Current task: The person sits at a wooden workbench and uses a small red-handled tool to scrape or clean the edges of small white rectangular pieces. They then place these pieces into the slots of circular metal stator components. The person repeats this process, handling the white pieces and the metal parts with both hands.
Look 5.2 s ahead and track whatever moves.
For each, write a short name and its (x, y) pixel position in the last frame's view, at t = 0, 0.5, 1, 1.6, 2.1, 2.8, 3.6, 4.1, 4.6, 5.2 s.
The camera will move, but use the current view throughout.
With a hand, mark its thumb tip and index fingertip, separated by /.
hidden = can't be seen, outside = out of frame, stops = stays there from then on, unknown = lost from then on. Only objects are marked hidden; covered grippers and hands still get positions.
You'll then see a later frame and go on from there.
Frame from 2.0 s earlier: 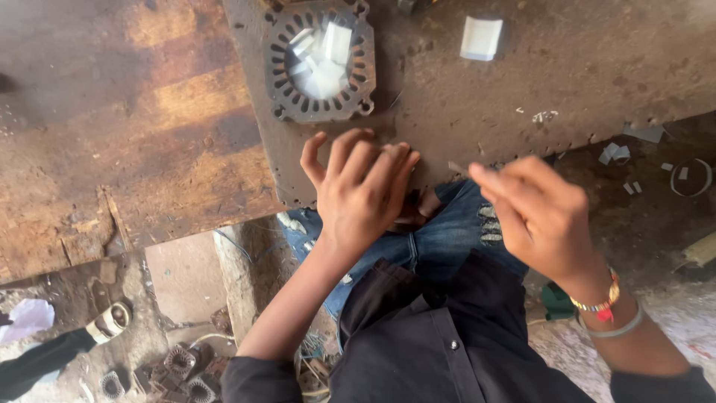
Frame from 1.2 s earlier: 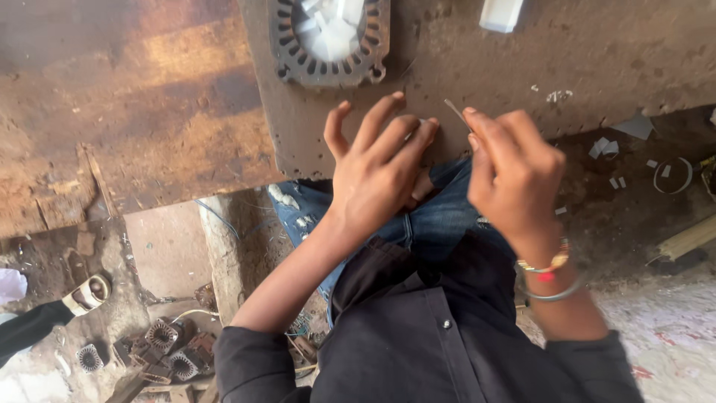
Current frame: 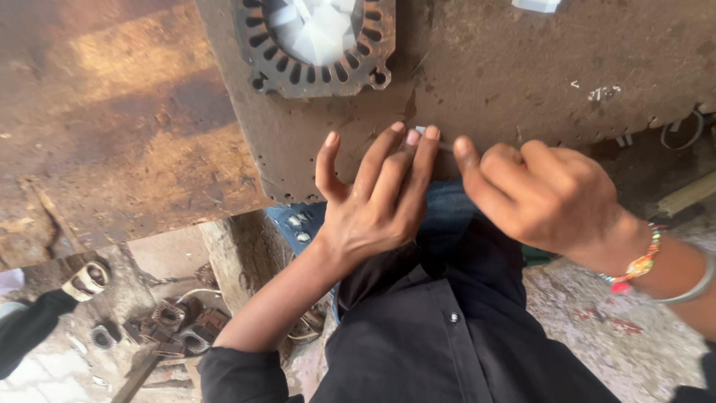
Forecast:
small red-handled screwdriver: (455, 151) (557, 118) (564, 116) (565, 116) (635, 86) (477, 143) (475, 219) (462, 129) (459, 137) (565, 126)
small white rectangular piece: hidden hidden hidden hidden outside (444, 129) (422, 132) (428, 137) (428, 133) (417, 151)
left hand: (407, 171)/(429, 128) (402, 176)/(406, 164) outside outside (550, 91)/outside (439, 181)/(454, 145) (410, 162)/(435, 148) (432, 183)/(450, 145) (402, 164)/(431, 133) (405, 161)/(420, 141)
right hand: (483, 157)/(467, 147) (556, 87)/(543, 76) (568, 94)/(556, 63) (570, 96)/(559, 65) (660, 75)/(647, 53) (542, 160)/(481, 141) (513, 216)/(481, 212) (515, 149)/(464, 128) (493, 158)/(468, 140) (572, 100)/(564, 93)

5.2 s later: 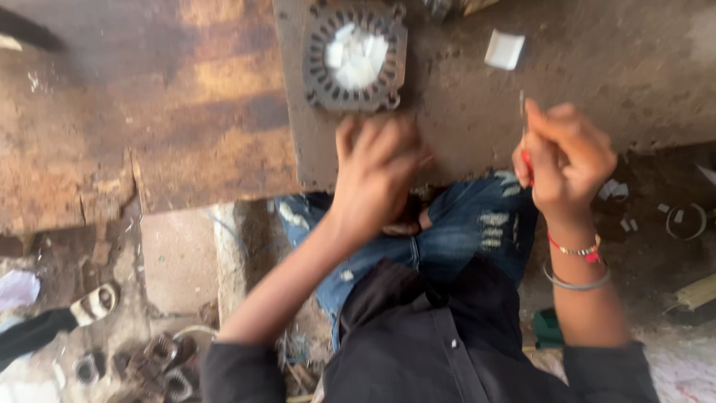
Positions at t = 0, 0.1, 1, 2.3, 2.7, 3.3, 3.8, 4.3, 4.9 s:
small red-handled screwdriver: (525, 143) (512, 155) (579, 115) (463, 138) (459, 141) (469, 215) (445, 141) (447, 139) (492, 167)
small white rectangular piece: hidden hidden hidden (435, 144) (436, 146) (416, 143) (418, 143) (424, 144) (434, 170)
left hand: (412, 171)/(424, 155) (421, 156)/(422, 134) (363, 93)/(386, 90) (424, 191)/(448, 148) (428, 176)/(442, 143) (405, 158)/(415, 140) (424, 182)/(429, 151) (415, 172)/(421, 159) (424, 189)/(425, 170)
right hand: (528, 127)/(520, 119) (506, 140)/(495, 129) (594, 97)/(574, 97) (494, 154)/(463, 135) (494, 160)/(465, 141) (496, 219)/(467, 209) (469, 157)/(441, 140) (484, 160)/(450, 136) (494, 160)/(486, 135)

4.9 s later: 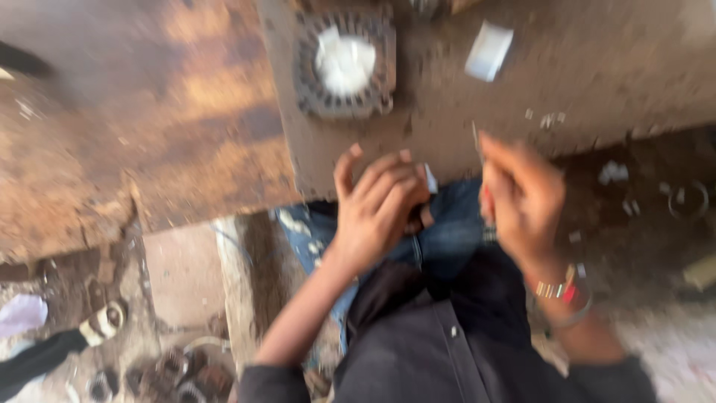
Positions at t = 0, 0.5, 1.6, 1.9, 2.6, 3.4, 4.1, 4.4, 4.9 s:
small red-handled screwdriver: (484, 174) (501, 217) (526, 196) (534, 197) (513, 219) (453, 148) (549, 142) (547, 132) (549, 137)
small white rectangular piece: (428, 179) (473, 222) (473, 194) (481, 200) (467, 195) (430, 145) (427, 171) (361, 50) hidden
left hand: (420, 198)/(419, 180) (466, 215)/(461, 194) (454, 196)/(458, 183) (459, 202)/(460, 188) (459, 203)/(460, 191) (424, 189)/(436, 156) (424, 193)/(431, 178) (359, 58)/(368, 47) (327, 75)/(371, 38)
right hand: (487, 167)/(477, 142) (492, 226)/(477, 202) (475, 192)/(480, 186) (480, 191)/(484, 189) (474, 195)/(478, 189) (487, 168)/(458, 142) (547, 133)/(538, 115) (557, 126)/(548, 113) (560, 130)/(544, 118)

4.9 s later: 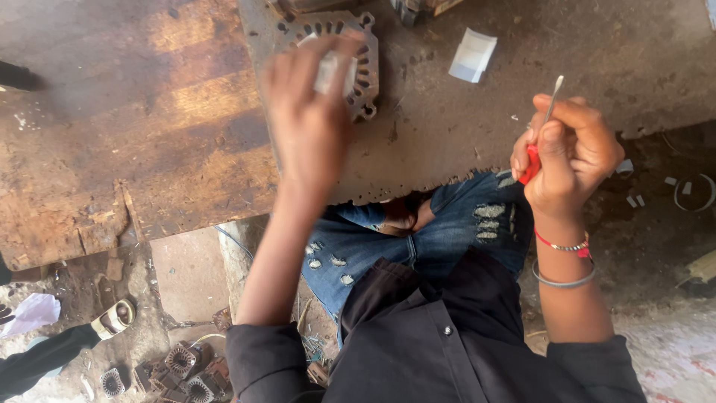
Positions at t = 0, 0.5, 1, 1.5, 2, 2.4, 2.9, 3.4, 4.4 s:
small red-handled screwdriver: (540, 132) (517, 164) (457, 158) (448, 171) (479, 192) (444, 151) (434, 151) (434, 178) (524, 139)
small white rectangular piece: hidden (431, 147) (432, 150) (420, 145) (408, 161) (411, 155) (413, 156) (401, 158) hidden
left hand: (309, 74)/(351, 34) (419, 184)/(433, 140) (420, 195)/(438, 155) (430, 170)/(431, 138) (415, 193)/(423, 166) (419, 186)/(419, 165) (413, 181)/(421, 171) (413, 198)/(409, 166) (466, 95)/(472, 43)
right hand: (551, 124)/(535, 112) (512, 158)/(505, 134) (506, 168)/(461, 150) (484, 176)/(458, 164) (505, 200)/(482, 182) (477, 165)/(440, 143) (473, 169)/(443, 147) (483, 171)/(444, 174) (527, 129)/(516, 115)

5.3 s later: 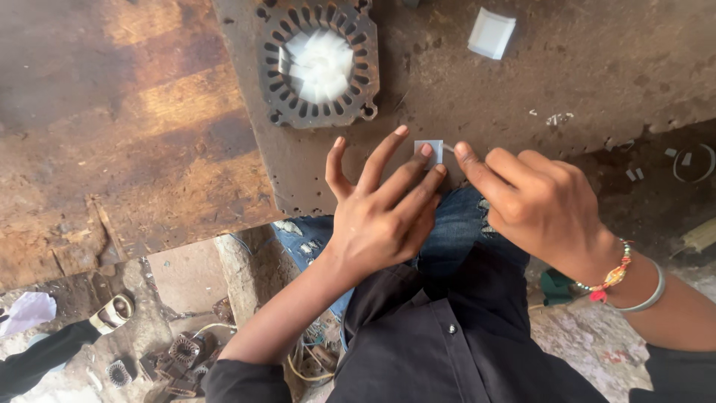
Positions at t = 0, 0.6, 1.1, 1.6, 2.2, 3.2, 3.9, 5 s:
small red-handled screwdriver: (458, 151) (465, 219) (440, 156) (434, 156) (420, 165) (544, 134) (541, 161) (447, 183)
small white rectangular piece: (428, 153) (416, 139) (410, 166) (410, 151) (395, 155) hidden hidden hidden
small white rectangular piece: hidden hidden hidden hidden hidden hidden (442, 113) (417, 164)
left hand: (431, 199)/(441, 167) (411, 174)/(430, 157) (427, 216)/(426, 177) (412, 192)/(413, 148) (394, 186)/(399, 150) (283, 39)/(314, 23) (426, 158)/(433, 118) (423, 193)/(422, 155)
right hand: (505, 175)/(461, 148) (496, 214)/(460, 213) (472, 171)/(438, 150) (468, 170)/(442, 151) (470, 174)/(424, 160) (546, 111)/(538, 85) (540, 146)/(537, 119) (484, 191)/(455, 179)

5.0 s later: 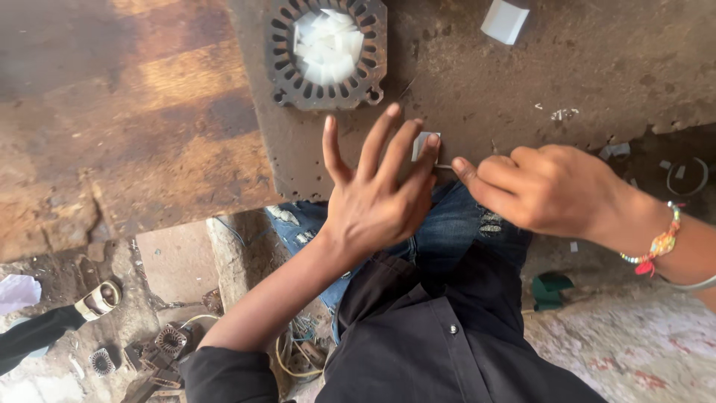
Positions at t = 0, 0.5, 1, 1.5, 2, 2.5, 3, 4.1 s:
small red-handled screwdriver: (454, 168) (467, 183) (450, 143) (447, 148) (437, 180) (538, 127) (557, 132) (458, 129)
small white rectangular piece: hidden hidden hidden hidden hidden (488, 18) (488, 18) (428, 128)
left hand: (431, 176)/(432, 137) (410, 174)/(415, 152) (427, 189)/(418, 153) (424, 183)/(424, 156) (416, 194)/(415, 154) (279, 16)/outside (449, 73)/(462, 16) (439, 176)/(436, 127)
right hand: (490, 176)/(462, 164) (514, 193)/(470, 180) (480, 157)/(450, 137) (499, 168)/(453, 143) (490, 183)/(450, 176) (549, 114)/(537, 93) (570, 124)/(566, 89) (490, 155)/(464, 125)

